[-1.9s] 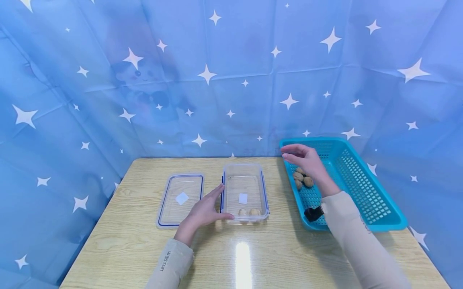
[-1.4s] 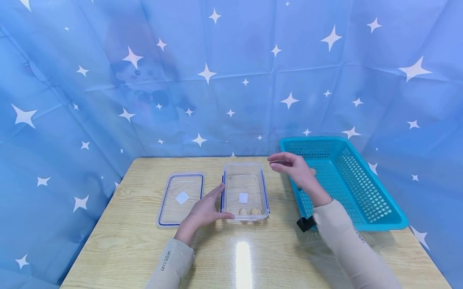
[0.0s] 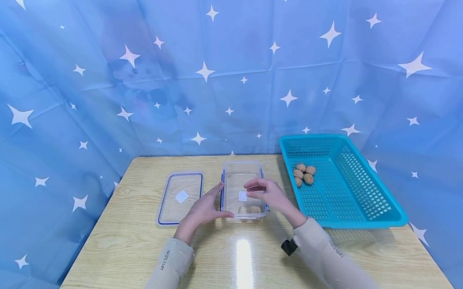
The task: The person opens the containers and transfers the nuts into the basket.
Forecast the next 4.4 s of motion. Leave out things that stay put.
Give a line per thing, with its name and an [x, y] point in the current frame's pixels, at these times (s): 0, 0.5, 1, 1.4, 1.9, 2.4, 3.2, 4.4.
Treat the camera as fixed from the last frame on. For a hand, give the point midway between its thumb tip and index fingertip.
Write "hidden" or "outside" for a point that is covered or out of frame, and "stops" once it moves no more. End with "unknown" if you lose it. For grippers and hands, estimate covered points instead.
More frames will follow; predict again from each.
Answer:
pale walnut: [243, 210] [243, 210] [243, 210] [240, 209] [237, 209] [234, 205] [234, 192] [254, 166]
right hand: [251, 189] [247, 196] [243, 203] [244, 210] [241, 210] [236, 202] [237, 189] [258, 164]

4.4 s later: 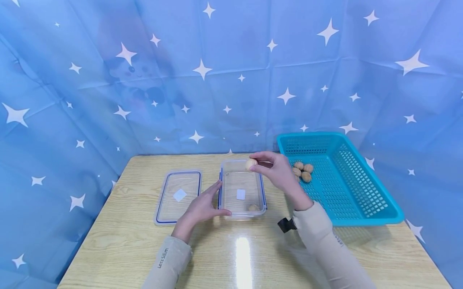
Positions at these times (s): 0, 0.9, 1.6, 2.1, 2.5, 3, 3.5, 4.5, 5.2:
pale walnut: [251, 165] [279, 140] [299, 135] [304, 147] [308, 156] [308, 162] stops
right hand: [255, 162] [285, 136] [305, 131] [312, 143] [314, 153] [314, 159] [314, 160] [314, 151] [304, 140]

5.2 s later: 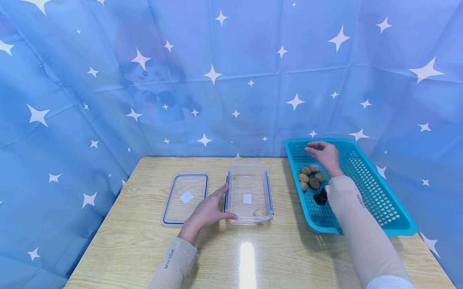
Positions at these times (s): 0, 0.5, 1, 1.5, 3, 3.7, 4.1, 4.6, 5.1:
tan walnut: [259, 213] [259, 213] [259, 213] [259, 213] [259, 213] hidden hidden [235, 210] [234, 209]
right hand: [313, 146] [304, 142] [293, 142] [280, 149] [253, 191] [245, 203] [242, 208] stops

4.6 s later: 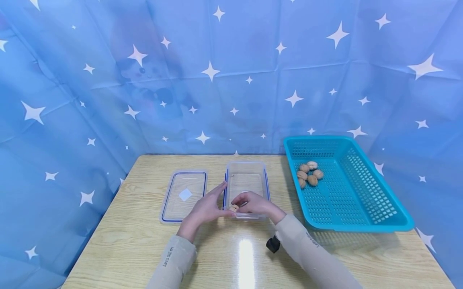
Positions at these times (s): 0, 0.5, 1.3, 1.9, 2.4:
tan walnut: [234, 208] [233, 207] [234, 198] [238, 181] [276, 144]
right hand: [240, 208] [239, 206] [240, 197] [244, 179] [283, 143]

